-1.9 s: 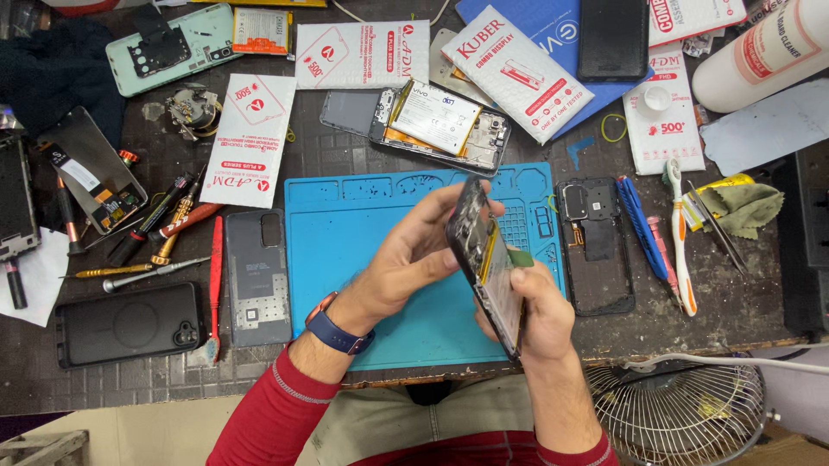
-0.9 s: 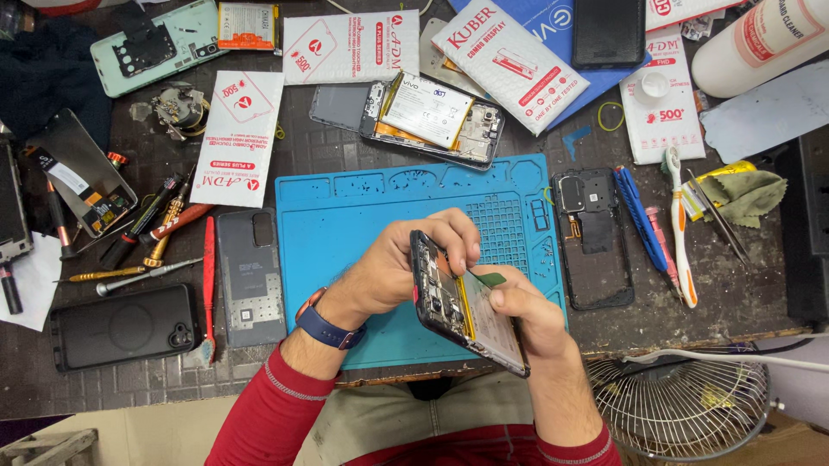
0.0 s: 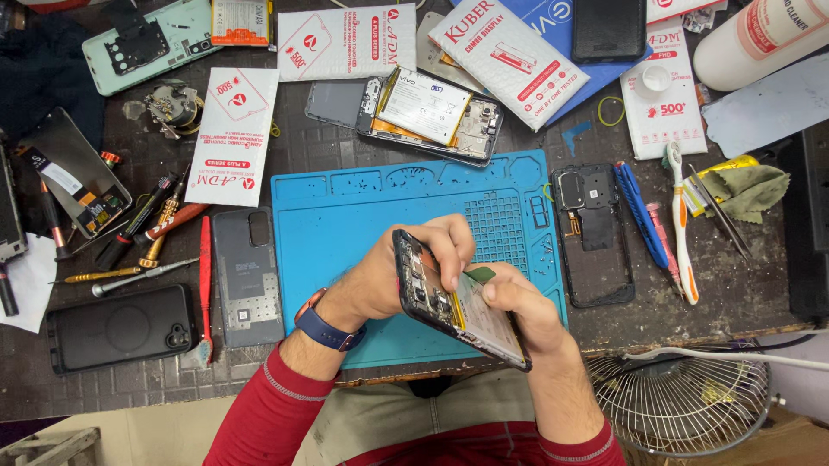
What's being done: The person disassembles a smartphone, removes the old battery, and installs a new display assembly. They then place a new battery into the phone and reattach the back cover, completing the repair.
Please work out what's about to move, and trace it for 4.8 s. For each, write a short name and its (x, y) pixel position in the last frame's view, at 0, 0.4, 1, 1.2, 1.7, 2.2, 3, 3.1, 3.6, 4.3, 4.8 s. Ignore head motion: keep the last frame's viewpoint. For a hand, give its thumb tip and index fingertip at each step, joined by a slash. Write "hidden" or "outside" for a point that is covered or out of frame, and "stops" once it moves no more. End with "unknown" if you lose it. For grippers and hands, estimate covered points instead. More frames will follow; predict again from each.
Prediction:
opened smartphone with Kuber display: (457, 302) (460, 295) (454, 250) (457, 254) (459, 258) stops
left hand: (458, 292)/(449, 287) (451, 305)/(449, 281) (457, 236)/(470, 230) (462, 230)/(475, 230) (467, 237)/(482, 247) stops
right hand: (492, 289)/(450, 286) (495, 281)/(462, 293) (494, 259)/(491, 249) (497, 260)/(493, 254) (492, 258)/(490, 262) stops

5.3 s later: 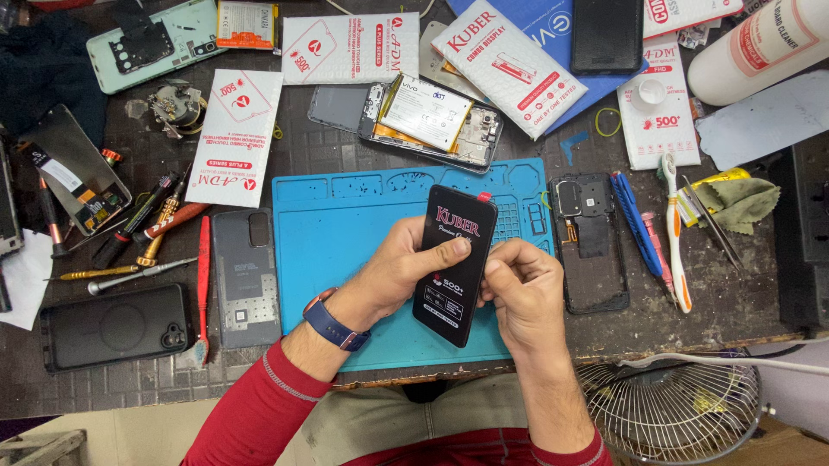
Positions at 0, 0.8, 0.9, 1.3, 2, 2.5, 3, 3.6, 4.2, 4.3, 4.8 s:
opened smartphone with Kuber display: (455, 265) (455, 264) (455, 264) (453, 263) (451, 247) (449, 242) (452, 238) (452, 234) (433, 214) (434, 215) (411, 222)
left hand: (466, 241)/(477, 251) (465, 241)/(476, 254) (465, 243)/(475, 255) (465, 243)/(475, 255) (457, 222)/(470, 222) (440, 199)/(471, 208) (436, 199)/(471, 202) (450, 208)/(465, 205) (422, 191)/(441, 178) (421, 195)/(442, 181) (394, 192)/(452, 172)
right hand: (490, 261)/(490, 269) (490, 261)/(490, 268) (490, 260)/(489, 268) (489, 259)/(489, 269) (481, 258)/(482, 243) (476, 250)/(480, 234) (484, 242)/(483, 228) (475, 250)/(480, 227) (444, 272)/(457, 246) (450, 270)/(464, 247) (434, 276)/(436, 244)

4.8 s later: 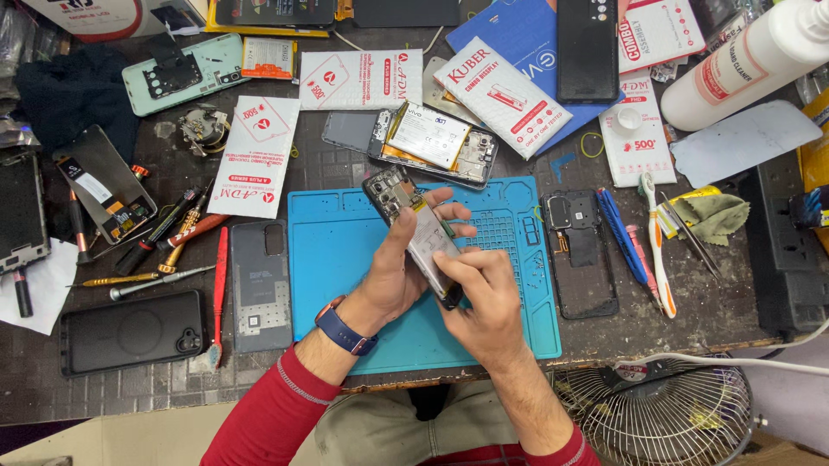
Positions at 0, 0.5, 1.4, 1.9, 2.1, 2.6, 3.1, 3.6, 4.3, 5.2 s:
opened smartphone with Kuber display: (416, 236) (413, 238) (428, 247) (423, 240) (423, 241) (420, 242) (424, 243) (431, 248) (422, 241) (426, 241)
black plastic phone midframe: (580, 254) (580, 254) (580, 254) (580, 254) (580, 254) (578, 254) (583, 254) (509, 259) (493, 253) (487, 245)
left hand: (402, 207)/(451, 192) (405, 230)/(466, 195) (424, 239)/(460, 198) (413, 217)/(455, 200) (412, 208)/(457, 200) (394, 202)/(450, 200) (402, 209)/(455, 205) (451, 251)/(470, 203) (459, 253)/(458, 195) (467, 262)/(463, 201)
right hand: (437, 287)/(440, 254) (496, 273)/(509, 263) (467, 270)/(469, 270) (486, 267)/(489, 267) (505, 268)/(510, 262) (546, 294)/(563, 292) (571, 297)/(582, 297) (530, 314)/(532, 307) (520, 312)/(519, 313) (477, 280)/(486, 261)

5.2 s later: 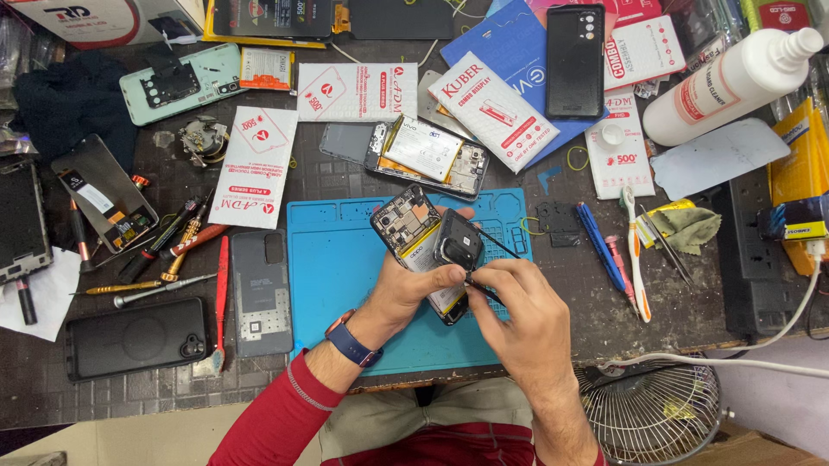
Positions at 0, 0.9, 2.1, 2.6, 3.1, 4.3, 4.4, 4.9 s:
opened smartphone with Kuber display: (422, 254) (425, 278) (440, 297) (442, 298) (441, 300) (453, 304) (452, 304) (450, 297)
black plastic phone midframe: (481, 258) (476, 273) (460, 284) stops
left hand: (462, 274)/(457, 214) (452, 285)/(453, 230) (401, 288)/(455, 254) (404, 286)/(467, 262) (403, 288)/(465, 264) (408, 290)/(474, 271) (410, 287)/(480, 273) (404, 285)/(455, 268)
right hand: (471, 290)/(480, 273) (472, 308)/(484, 283) (467, 303)/(467, 287) (461, 302)/(462, 284) (461, 306)/(459, 289) (479, 318)/(466, 296) (478, 319)/(465, 295) (476, 312)/(467, 293)

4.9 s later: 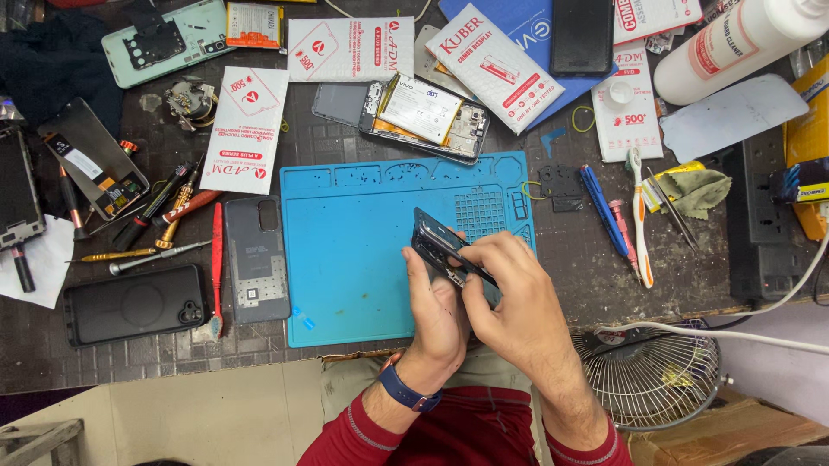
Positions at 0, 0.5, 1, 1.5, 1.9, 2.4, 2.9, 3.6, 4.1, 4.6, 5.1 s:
opened smartphone with Kuber display: (448, 263) (448, 264) (442, 264) (434, 264) (439, 262) (446, 258) (449, 266) (422, 248) (457, 235) (475, 244) (453, 280)
black plastic phone midframe: (453, 251) (452, 253) (445, 259) (434, 261) (439, 260) (446, 256) (449, 263) (422, 245) (455, 233) (475, 243) (453, 283)
left hand: (401, 251)/(454, 234) (397, 255)/(460, 233) (390, 258)/(448, 232) (369, 254)/(438, 221) (359, 252)/(443, 211) (390, 237)/(434, 206) (410, 246)/(440, 230) (366, 238)/(404, 204) (401, 251)/(409, 223) (425, 261)/(412, 220) (445, 287)/(448, 272)
right hand: (474, 277)/(465, 257) (471, 281)/(462, 257) (448, 298)/(444, 265) (450, 309)/(479, 242) (455, 320)/(488, 251) (452, 323)/(491, 254) (455, 204)/(446, 199) (476, 228)/(466, 209) (532, 229)/(509, 229) (517, 231)/(522, 226) (457, 283)/(469, 267)

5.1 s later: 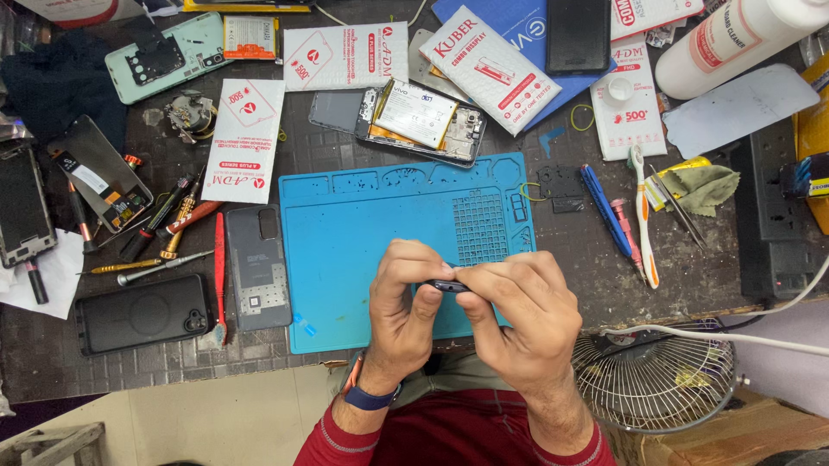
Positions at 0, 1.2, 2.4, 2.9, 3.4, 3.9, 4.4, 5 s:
opened smartphone with Kuber display: (448, 283) (429, 279) (424, 283) (451, 259) (453, 259) (466, 262) (413, 251) (414, 248)
black plastic phone midframe: (448, 286) (429, 277) (424, 280) (451, 257) (453, 257) (466, 261) (413, 250) (414, 247)
left hand: (439, 290)/(444, 275) (355, 255)/(385, 251) (400, 213)/(430, 215) (442, 269)/(448, 248) (442, 262)/(446, 251) (428, 263)/(423, 233) (398, 258)/(400, 244) (396, 254)/(396, 237)
right hand: (452, 286)/(464, 270) (445, 295)/(460, 282) (461, 279)/(455, 267) (460, 272)/(466, 251) (460, 270)/(472, 246) (488, 271)/(492, 257) (420, 263)/(421, 248) (426, 259)/(429, 237)

